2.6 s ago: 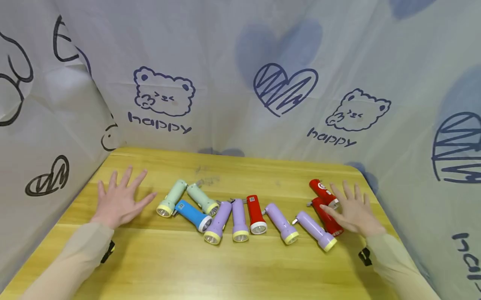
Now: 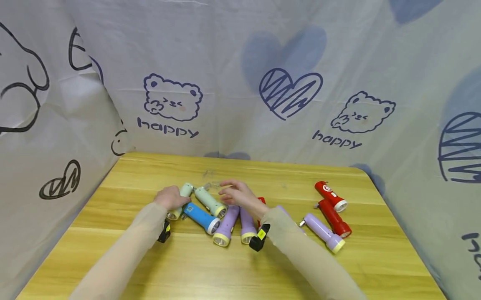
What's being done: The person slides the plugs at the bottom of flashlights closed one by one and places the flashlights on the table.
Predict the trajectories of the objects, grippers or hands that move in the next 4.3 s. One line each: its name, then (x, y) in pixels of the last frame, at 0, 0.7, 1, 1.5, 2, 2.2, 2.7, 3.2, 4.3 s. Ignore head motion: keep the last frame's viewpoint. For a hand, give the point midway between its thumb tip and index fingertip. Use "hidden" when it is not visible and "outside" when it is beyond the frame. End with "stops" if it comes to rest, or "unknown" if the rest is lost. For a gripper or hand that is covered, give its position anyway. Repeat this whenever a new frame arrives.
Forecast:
pale green flashlight with yellow rim: (180, 201) (184, 190) (193, 183) (203, 185) (208, 190) (210, 192) (215, 192) stops
left hand: (187, 199) (190, 190) (200, 185) (210, 181) (214, 187) (216, 190) (220, 190) stops
right hand: (220, 185) (230, 181) (235, 176) (236, 175) (229, 182) stops

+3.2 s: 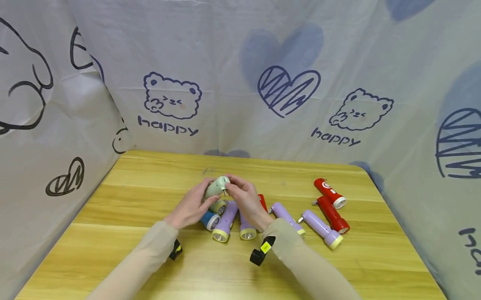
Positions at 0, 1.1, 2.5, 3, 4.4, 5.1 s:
pale green flashlight with yellow rim: (214, 189) (215, 187) (218, 188) (218, 187) (219, 184) (200, 163)
left hand: (219, 187) (221, 186) (224, 186) (222, 186) (220, 184) (204, 164)
right hand: (224, 178) (226, 177) (231, 175) (230, 176) (232, 173) (244, 173)

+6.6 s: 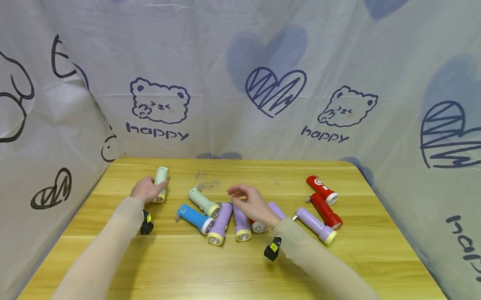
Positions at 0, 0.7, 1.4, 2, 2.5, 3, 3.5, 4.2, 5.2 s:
left hand: (164, 182) (164, 184) (162, 184) (162, 179) (178, 174) (204, 191) (208, 193) (214, 192) (214, 191)
right hand: (228, 193) (229, 196) (228, 197) (231, 196) (241, 182) (244, 187) (242, 189) stops

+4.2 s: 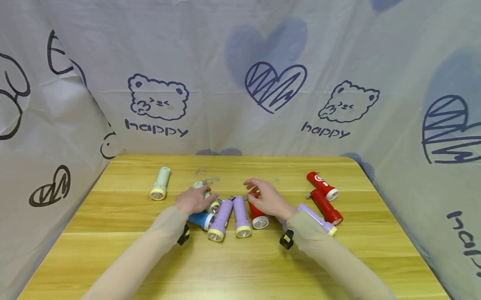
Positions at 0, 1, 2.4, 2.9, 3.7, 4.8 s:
pale green flashlight with yellow rim: (206, 196) (205, 192) (208, 175) (207, 173) (215, 177) (218, 184)
left hand: (214, 189) (214, 188) (208, 166) (210, 169) (219, 176) (221, 184)
right hand: (243, 188) (243, 188) (243, 182) (243, 175) (237, 161) (229, 175)

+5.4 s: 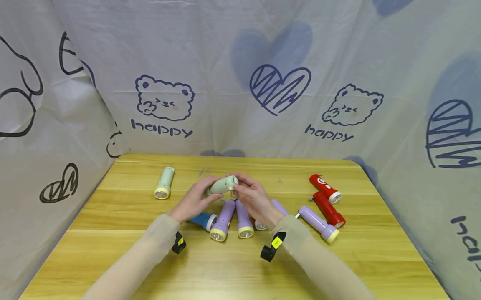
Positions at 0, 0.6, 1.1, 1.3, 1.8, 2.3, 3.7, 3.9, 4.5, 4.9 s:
pale green flashlight with yellow rim: (221, 186) (220, 187) (222, 187) (223, 188) (222, 189) (222, 189) (224, 183) (223, 178) (210, 167) (205, 167)
left hand: (224, 185) (223, 186) (224, 186) (225, 188) (224, 188) (224, 188) (224, 184) (222, 180) (211, 168) (205, 167)
right hand: (230, 178) (229, 178) (231, 177) (233, 177) (234, 177) (234, 176) (243, 170) (248, 170) (252, 174) (249, 177)

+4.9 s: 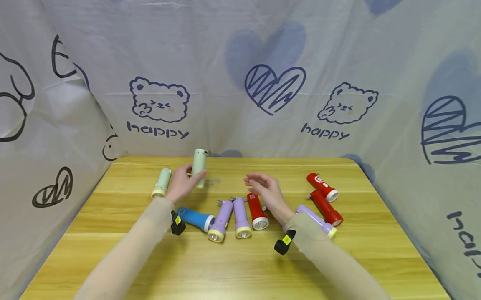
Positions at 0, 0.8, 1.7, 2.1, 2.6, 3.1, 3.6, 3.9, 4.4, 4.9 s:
pale green flashlight with yellow rim: (198, 167) (190, 182) stops
left hand: (202, 168) (192, 184) (192, 186) (191, 189) (192, 189) (192, 178) (213, 179) (229, 189) (244, 206) (246, 211)
right hand: (246, 177) (242, 182) (241, 183) (240, 183) (242, 183) (246, 181) (252, 180) (255, 180) (257, 181) (259, 187)

